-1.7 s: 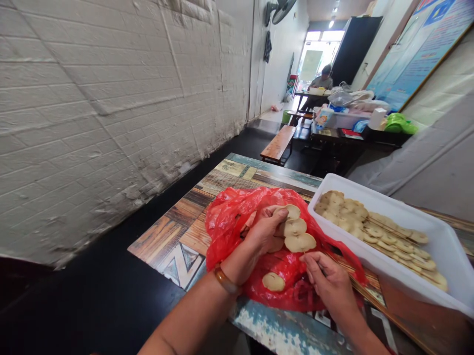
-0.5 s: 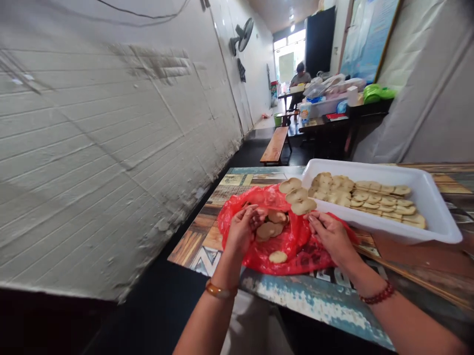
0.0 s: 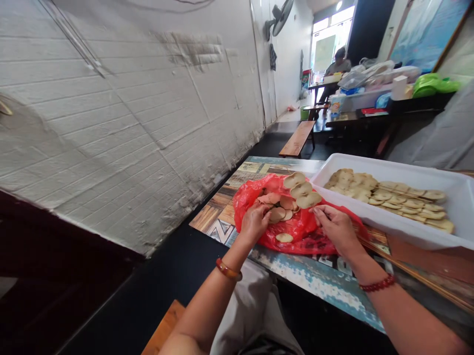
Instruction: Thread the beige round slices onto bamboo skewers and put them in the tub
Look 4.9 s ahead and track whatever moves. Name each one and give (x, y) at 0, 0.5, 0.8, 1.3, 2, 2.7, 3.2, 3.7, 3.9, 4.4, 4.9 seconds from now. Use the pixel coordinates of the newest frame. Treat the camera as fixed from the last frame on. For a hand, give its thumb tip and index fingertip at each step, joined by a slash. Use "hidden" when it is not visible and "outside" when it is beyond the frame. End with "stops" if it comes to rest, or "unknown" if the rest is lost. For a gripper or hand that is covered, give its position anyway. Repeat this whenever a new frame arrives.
bamboo skewer with beige slices: (307, 199) (309, 198) (313, 194) (308, 198) (296, 207) stops
beige round slice: (294, 181) (297, 179) (303, 173) (297, 177) (285, 193) stops
beige round slice: hidden (279, 211) (280, 195) (282, 173) (271, 177) (269, 176) (269, 176) (270, 176) (272, 176) stops
left hand: (271, 213)/(273, 212) (276, 208)/(273, 209) (276, 193)/(273, 196) (281, 172)/(280, 174) (268, 175)/(271, 177) (268, 175)/(270, 176) (268, 175)/(271, 178) (271, 175)/(271, 176) (272, 178)/(271, 178) (274, 179)/(274, 178) (276, 179)/(275, 178)
right hand: (315, 209)/(314, 217) (316, 207)/(316, 217) (319, 204)/(316, 212) (311, 207)/(308, 213) (300, 217)/(303, 229) stops

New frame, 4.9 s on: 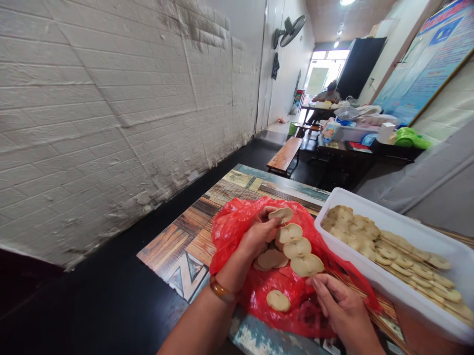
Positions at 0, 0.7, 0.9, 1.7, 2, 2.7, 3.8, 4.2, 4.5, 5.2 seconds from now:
left hand: (284, 218)/(280, 214) (277, 215)/(278, 218) (277, 216)/(277, 216) (275, 216)/(275, 217) (275, 215)/(273, 216) (274, 216)/(273, 218) (278, 216)/(276, 215) (279, 216)/(277, 215) (281, 217)/(280, 216) (279, 214)/(284, 223)

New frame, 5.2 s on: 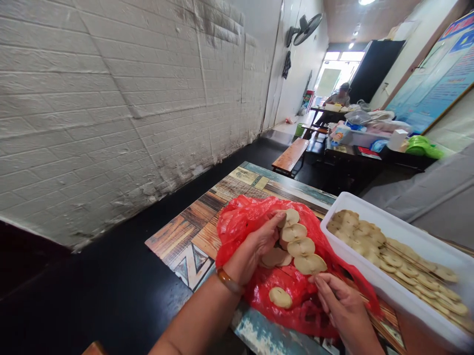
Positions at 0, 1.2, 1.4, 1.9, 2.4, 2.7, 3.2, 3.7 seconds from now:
bamboo skewer with beige slices: (305, 256) (302, 253) (304, 253) (309, 258) (304, 255) (304, 257) (300, 253) (310, 243)
beige round slice: (294, 233) (297, 229) (301, 232) (307, 239) (299, 235) (300, 237) (293, 232) (301, 220)
beige round slice: (290, 218) (289, 214) (293, 216) (297, 220) (290, 217) (291, 219) (285, 214) (297, 207)
left hand: (286, 213)/(291, 222) (295, 218)/(299, 221) (299, 222)/(304, 219) (299, 227)/(309, 226) (290, 212)/(299, 215) (291, 214)/(302, 218) (288, 210)/(293, 212) (311, 232)/(315, 233)
right hand: (315, 279)/(312, 289) (308, 279)/(303, 282) (311, 280)/(304, 280) (312, 281)/(304, 281) (312, 281)/(305, 283) (312, 280)/(305, 283) (310, 281)/(306, 280) (317, 269)/(312, 272)

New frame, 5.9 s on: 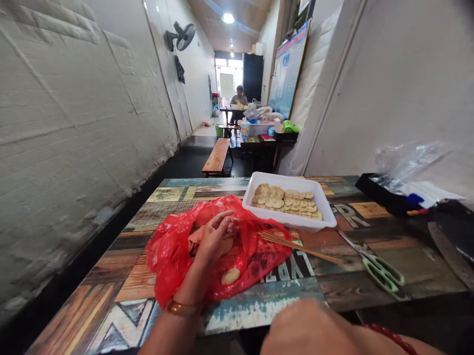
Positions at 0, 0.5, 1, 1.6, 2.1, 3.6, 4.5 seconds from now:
bunch of bamboo skewers: (298, 247) (298, 247) (288, 246) (275, 245) (252, 271) (283, 247) (290, 249)
single bamboo skewer: hidden hidden hidden hidden hidden (189, 307) (247, 255)
left hand: (231, 219)/(233, 214) (221, 267)/(225, 259) (210, 284)/(215, 273) (209, 287)/(214, 278) (213, 301)/(215, 308) (158, 309)/(164, 315) (185, 282)/(170, 257)

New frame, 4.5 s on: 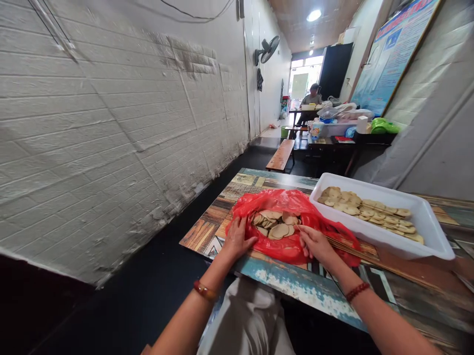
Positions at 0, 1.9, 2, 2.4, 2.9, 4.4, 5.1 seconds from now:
single bamboo skewer: (307, 237) (312, 224) (309, 223) (300, 219) (307, 219) (299, 221) (299, 222)
left hand: (253, 237)/(246, 216) (291, 202)/(287, 204) (289, 201)/(287, 204) (285, 206)/(284, 202) (290, 207)/(288, 206) (293, 208)/(290, 208) (296, 210)/(294, 210)
right hand: (299, 232)/(292, 227) (310, 220)/(304, 223) unknown

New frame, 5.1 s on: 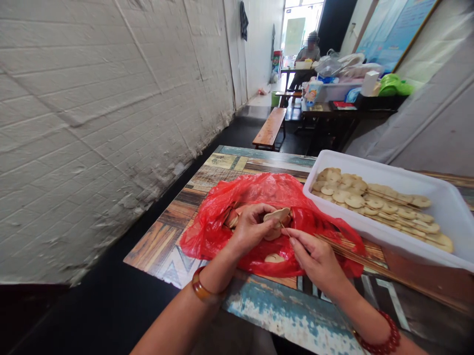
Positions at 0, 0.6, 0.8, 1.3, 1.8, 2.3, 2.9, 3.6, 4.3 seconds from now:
left hand: (283, 220)/(280, 217) (276, 218)/(274, 213) (275, 216)/(273, 213) (276, 218)/(273, 215) (279, 220)/(276, 217) (276, 218)/(274, 214) (274, 216)/(273, 213) (278, 221)/(276, 216) (280, 221)/(280, 215)
right hand: (291, 239)/(281, 232) (291, 241)/(284, 240) (291, 242)/(285, 240) (291, 243)/(285, 242) (291, 241)/(285, 241) (291, 241)/(283, 239) (291, 241)/(280, 230) (291, 239)/(284, 238) (290, 237)/(287, 244)

